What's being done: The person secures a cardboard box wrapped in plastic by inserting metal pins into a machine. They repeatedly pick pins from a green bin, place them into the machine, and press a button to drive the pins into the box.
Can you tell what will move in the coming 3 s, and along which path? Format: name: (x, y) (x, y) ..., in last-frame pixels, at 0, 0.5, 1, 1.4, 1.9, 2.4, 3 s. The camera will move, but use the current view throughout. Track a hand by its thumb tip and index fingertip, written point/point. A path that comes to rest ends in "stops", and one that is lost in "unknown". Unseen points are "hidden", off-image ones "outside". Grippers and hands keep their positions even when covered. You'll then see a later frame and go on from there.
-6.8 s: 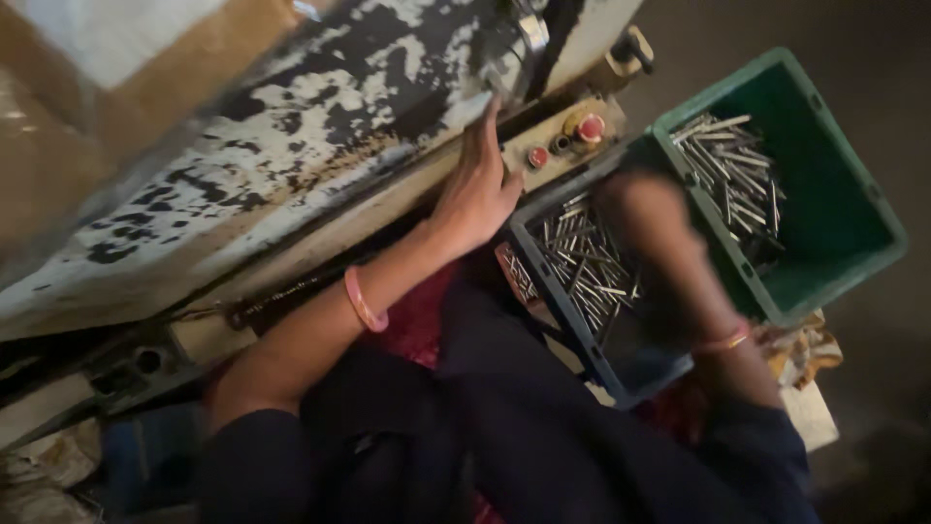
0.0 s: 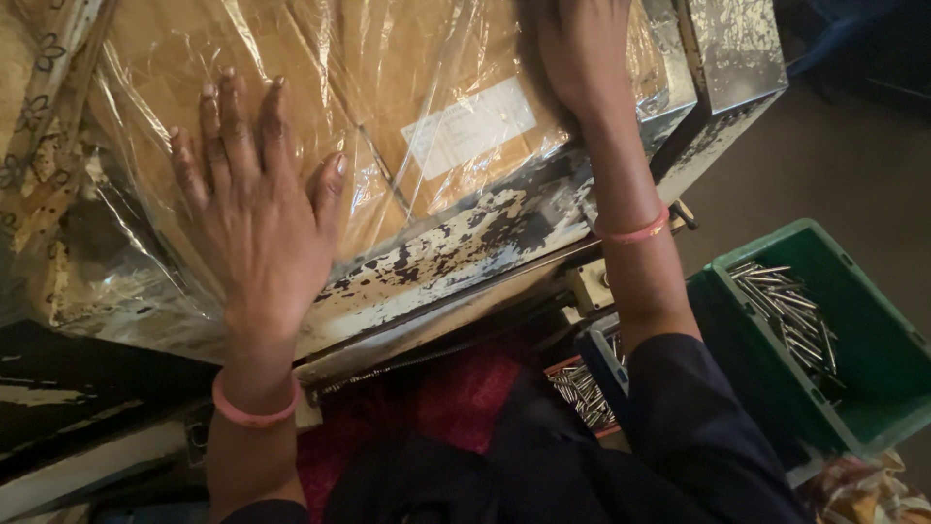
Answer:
sliding machine door with plastic-wrapped cardboard cover: (415, 218) (415, 218) (415, 218) (415, 218) (416, 217) (191, 274) outside
metal pin: hidden hidden hidden hidden (691, 219) (577, 219) (370, 119)
left hand: (332, 152)/(267, 83) (332, 152)/(268, 83) (346, 165)/(284, 100) (604, 258)/(603, 232) (668, 190)/(660, 206) (479, 249)/(477, 267) (314, 316)/(325, 331)

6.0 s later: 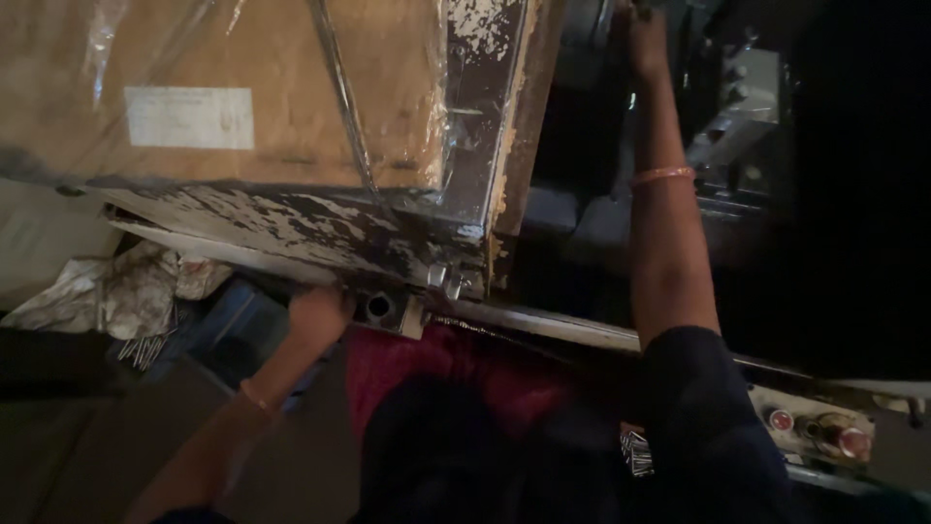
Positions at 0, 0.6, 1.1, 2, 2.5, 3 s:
sliding machine door with plastic-wrapped cardboard cover: (204, 186) (190, 165) (335, 172) (589, 238) (569, 241) (569, 241)
left hand: (355, 291)/(338, 287) (461, 299)/(432, 258) (488, 338)/(448, 280) (814, 482)/(782, 376) (834, 478)/(846, 388) (659, 401)/(674, 417)

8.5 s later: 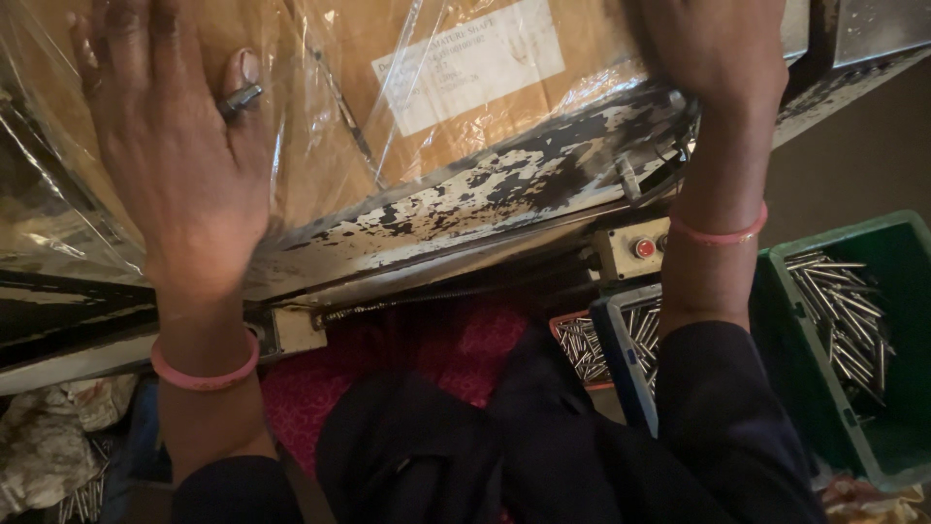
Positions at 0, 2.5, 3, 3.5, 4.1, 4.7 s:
sliding machine door with plastic-wrapped cardboard cover: (407, 182) (407, 182) (407, 182) (407, 182) (390, 149) (169, 189)
metal pin: (239, 99) (242, 88) (316, 137) (659, 206) (758, 189) (709, 198)
left hand: (238, 55)/outside (232, 57)/outside (330, 93)/outside (696, 208)/(729, 124) (684, 160)/(688, 167) (499, 197)/(499, 220)

